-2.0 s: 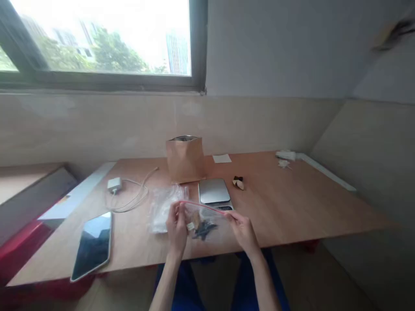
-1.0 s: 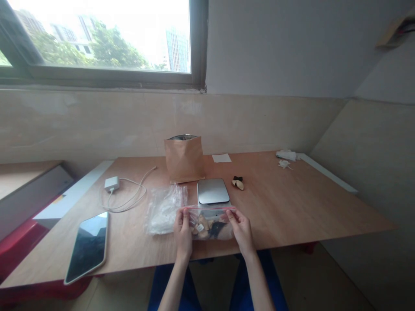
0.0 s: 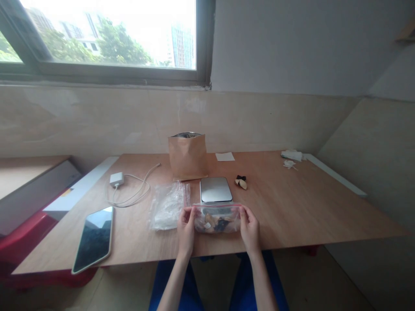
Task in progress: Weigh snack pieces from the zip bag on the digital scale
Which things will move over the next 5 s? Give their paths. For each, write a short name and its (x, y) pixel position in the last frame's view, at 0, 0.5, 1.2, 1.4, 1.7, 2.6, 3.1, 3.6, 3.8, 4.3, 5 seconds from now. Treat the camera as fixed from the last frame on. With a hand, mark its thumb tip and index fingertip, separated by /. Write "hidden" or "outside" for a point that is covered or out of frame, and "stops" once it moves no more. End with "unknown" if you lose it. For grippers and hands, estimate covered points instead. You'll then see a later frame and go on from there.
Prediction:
left hand: (195, 208)/(197, 213) (196, 210)/(198, 211) (200, 210)/(201, 212) (200, 210)/(200, 214) (200, 210)/(201, 214) (202, 213)/(203, 213) (205, 215)/(206, 213) (205, 214)/(206, 215) (204, 214)/(205, 215) (209, 217)/(211, 217) (208, 216)/(210, 216)
right hand: (241, 207)/(235, 207) (241, 207)/(237, 208) (235, 209)/(234, 209) (236, 210)/(235, 209) (236, 210)/(235, 210) (230, 212)/(230, 213) (228, 215)/(227, 212) (225, 216)/(226, 218) (224, 215)/(225, 218) (221, 218)/(219, 217) (217, 215)/(217, 215)

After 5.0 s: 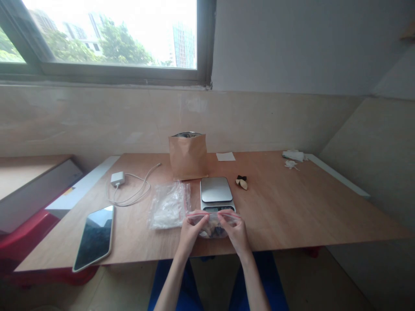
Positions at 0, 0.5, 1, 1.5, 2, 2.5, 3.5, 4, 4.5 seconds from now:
clear zip bag with dried snack pieces: (213, 226) (213, 227) (213, 226) (212, 227) (209, 227) (208, 227) (210, 227) (259, 210) (263, 203)
right hand: (217, 215)/(217, 215) (215, 216)/(216, 218) (214, 217)/(212, 216) (214, 214)/(212, 217) (212, 215)/(211, 217) (213, 216)/(212, 221) (233, 209)/(220, 219) (282, 188)/(275, 202) (256, 203)/(262, 195)

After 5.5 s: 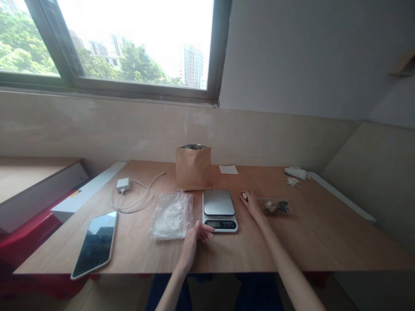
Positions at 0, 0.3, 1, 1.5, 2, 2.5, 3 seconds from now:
small bunch of dark and pale snack pieces: (245, 197) (235, 189) (217, 196) (220, 199) stops
brown kraft paper pouch: (193, 168) (193, 168) (193, 168) (193, 168) (193, 168) (194, 171) (198, 187)
left hand: (199, 221)/(213, 231) (199, 221)/(213, 231) (200, 220)/(214, 232) (198, 223)/(210, 240) (184, 145)/(180, 135) (185, 165)/(177, 164) (181, 192)/(179, 187)
right hand: (241, 196)/(240, 194) (233, 190)/(229, 185) (217, 199)/(216, 193) (244, 206)/(240, 204) (250, 213)/(244, 214) (248, 214)/(243, 215) (222, 216)/(214, 203)

